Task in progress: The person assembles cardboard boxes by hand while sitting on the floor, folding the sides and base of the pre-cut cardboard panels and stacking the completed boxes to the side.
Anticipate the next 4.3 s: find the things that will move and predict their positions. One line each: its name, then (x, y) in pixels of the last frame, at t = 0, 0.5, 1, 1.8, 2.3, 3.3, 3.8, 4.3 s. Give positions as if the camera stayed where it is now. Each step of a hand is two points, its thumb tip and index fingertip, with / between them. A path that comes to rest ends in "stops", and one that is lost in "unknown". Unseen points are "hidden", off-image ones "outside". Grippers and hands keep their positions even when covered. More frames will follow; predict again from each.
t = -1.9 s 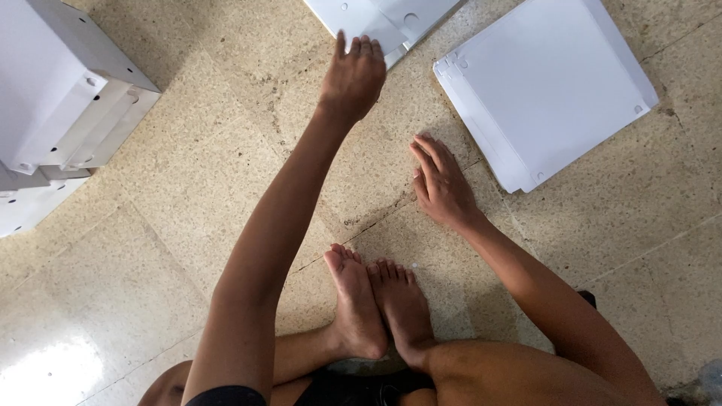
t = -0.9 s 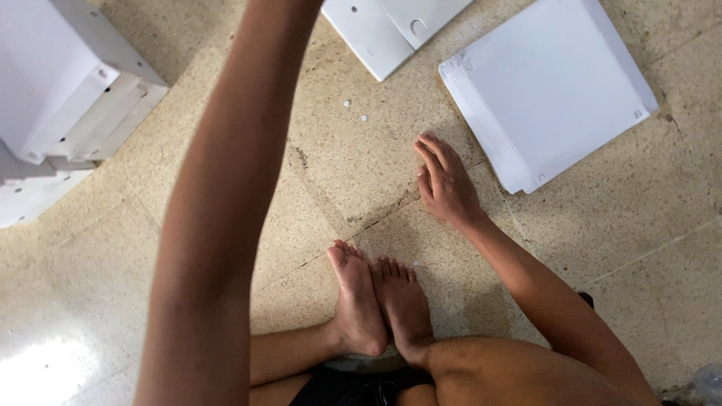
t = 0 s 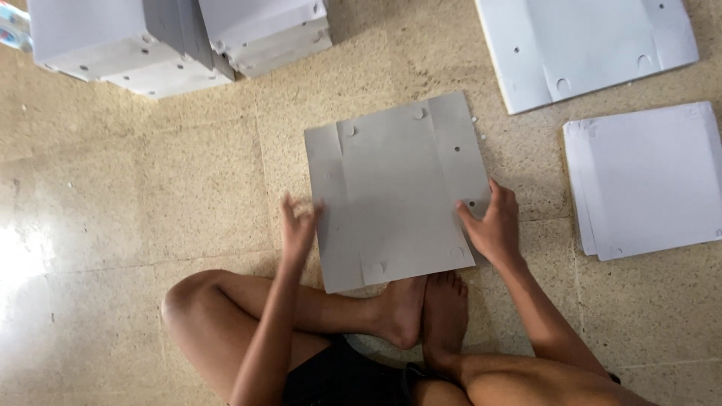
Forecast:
white and grey pre-cut cardboard box: (395, 192) (391, 163) (406, 156) (400, 151) (403, 154) (367, 153) (364, 161) (370, 155)
left hand: (325, 203)/(289, 192) (348, 229)/(310, 189) (334, 246)/(353, 228) (362, 234)/(378, 228) (361, 225)/(370, 220) (423, 191)/(405, 196) (368, 245)/(297, 223) (381, 254)/(328, 199)
right hand: (458, 207)/(491, 183) (470, 191)/(473, 184) (488, 191)/(487, 191) (484, 192)/(487, 191) (492, 180)/(498, 189) (439, 179)/(452, 163) (437, 181)/(453, 169) (427, 228)/(451, 165)

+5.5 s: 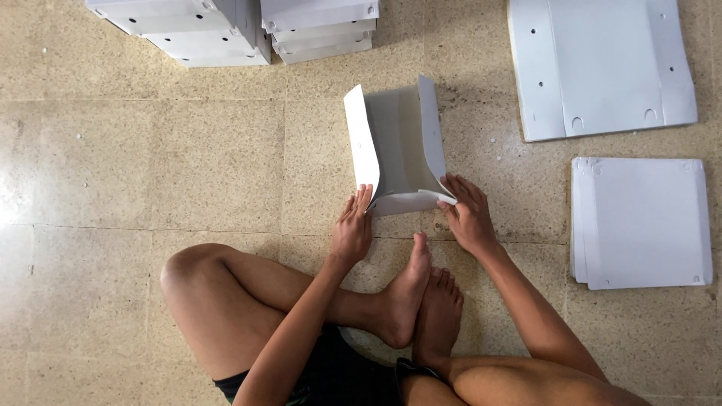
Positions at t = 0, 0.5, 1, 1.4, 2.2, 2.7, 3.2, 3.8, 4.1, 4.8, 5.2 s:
white and grey pre-cut cardboard box: (398, 149) (426, 139) (409, 143) (397, 143) (396, 146) (392, 154) (386, 159) stops
left hand: (372, 211)/(370, 184) (410, 231)/(406, 223) (420, 223)/(423, 201) (421, 214)/(423, 207) (420, 214)/(426, 210) (419, 219)/(425, 214) (426, 218)/(432, 212) (432, 220)/(436, 213) (431, 219)/(432, 212) (431, 216)/(431, 209) (439, 225)/(436, 218)
right hand: (439, 201)/(442, 177) (473, 201)/(500, 182) (448, 205)/(455, 191) (439, 210)/(446, 196) (433, 213)/(441, 200) (436, 216)/(442, 206) (434, 217)/(444, 203) (434, 219)/(446, 205) (432, 217)/(446, 202) (439, 213)/(449, 207) (458, 208)/(452, 220)

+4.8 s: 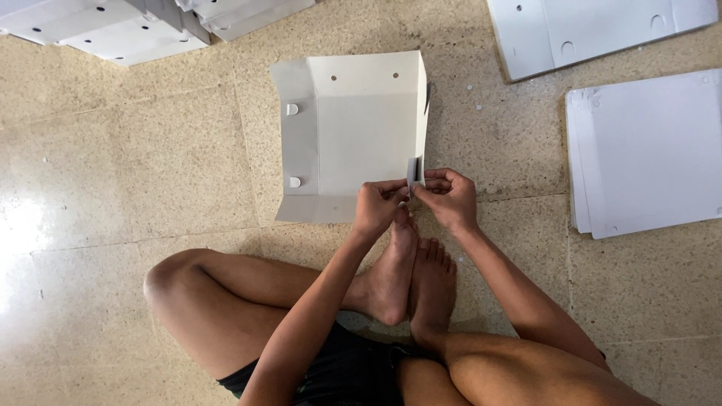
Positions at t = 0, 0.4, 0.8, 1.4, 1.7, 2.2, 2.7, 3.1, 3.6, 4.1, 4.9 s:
white and grey pre-cut cardboard box: (352, 136) (351, 137) (351, 141) (350, 137) (349, 142) (350, 143) (353, 140) (353, 138) (377, 117) (423, 120) (400, 143)
left hand: (407, 189)/(408, 181) (418, 197)/(415, 189) (433, 84)/(403, 100) (416, 127)/(422, 116) (413, 131)/(417, 116) (408, 124)/(418, 118) (419, 119)/(422, 116) (428, 118)/(432, 113) (451, 140)/(467, 139) (396, 135)/(383, 85) (337, 107)/(348, 65)
right hand: (412, 186)/(424, 177) (433, 177)/(430, 190) (427, 147)/(430, 123) (432, 126)/(429, 126) (443, 120)/(437, 134) (427, 123)/(427, 133) (426, 120)/(425, 124) (434, 131)/(434, 124) (472, 104)/(482, 87) (457, 141)/(484, 108) (474, 125)/(473, 105)

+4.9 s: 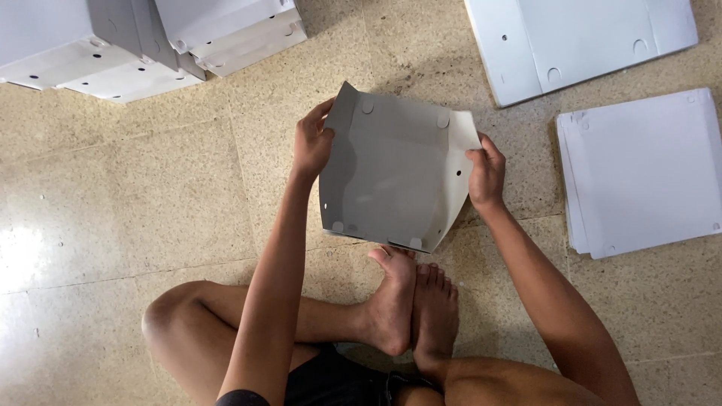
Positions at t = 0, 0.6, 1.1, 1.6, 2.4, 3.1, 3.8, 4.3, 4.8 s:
white and grey pre-cut cardboard box: (395, 169) (396, 170) (389, 171) (387, 177) (393, 176) (389, 168) (393, 169) (401, 151) (386, 155)
left hand: (331, 136)/(340, 96) (340, 124)/(338, 104) (340, 122)/(346, 98) (354, 116)/(368, 100) (366, 102)/(372, 90) (349, 130)/(371, 132) (357, 113)/(370, 122) (387, 73)/(378, 45) (405, 68)/(395, 49)
right hand: (466, 149)/(464, 130) (463, 126)/(462, 128) (438, 146)/(441, 140) (410, 141)/(406, 134) (398, 138)/(380, 106) (482, 76)/(481, 56) (429, 136)/(432, 136) (447, 128)/(491, 101) (452, 136)/(447, 123)

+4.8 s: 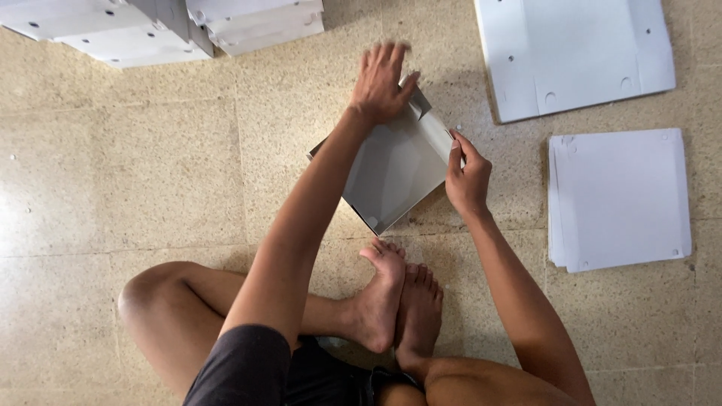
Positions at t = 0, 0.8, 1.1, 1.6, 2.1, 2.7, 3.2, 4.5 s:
white and grey pre-cut cardboard box: (389, 156) (344, 164) (347, 175) (347, 180) (344, 179) (354, 180) (354, 177) (360, 177)
left hand: (419, 74)/(410, 54) (372, 222)/(374, 220) (399, 220)/(399, 214) (395, 228)/(400, 222) (391, 222)/(398, 216) (391, 200)/(396, 188) (405, 160)/(409, 146) (413, 155)/(414, 147)
right hand: (455, 144)/(451, 131) (397, 223)/(397, 205) (399, 219)/(408, 199) (399, 226)/(410, 206) (407, 224)/(403, 208) (412, 178)/(418, 160) (415, 153)/(414, 154) (419, 153)/(423, 154)

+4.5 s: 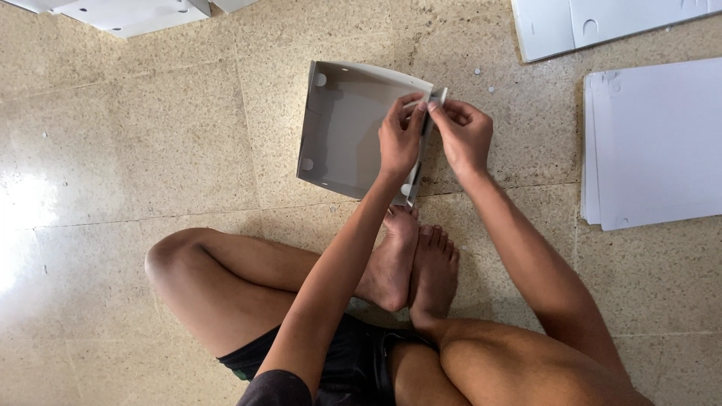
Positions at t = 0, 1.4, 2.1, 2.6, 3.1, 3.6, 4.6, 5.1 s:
white and grey pre-cut cardboard box: (365, 132) (374, 111) (372, 112) (353, 107) (369, 106) (365, 102) (202, 112) (251, 109)
left hand: (422, 104)/(423, 95) (372, 185)/(370, 177) (368, 175)/(344, 137) (337, 185)/(284, 137) (353, 165)/(331, 142) (352, 170)/(323, 151) (212, 170)/(173, 153) (556, 154)/(614, 149)
right hand: (428, 101)/(434, 102) (437, 162)/(440, 159) (417, 159)/(428, 121) (417, 171)/(483, 104) (402, 161)/(429, 120) (411, 166)/(424, 139) (519, 165)/(543, 141) (586, 180)/(640, 161)

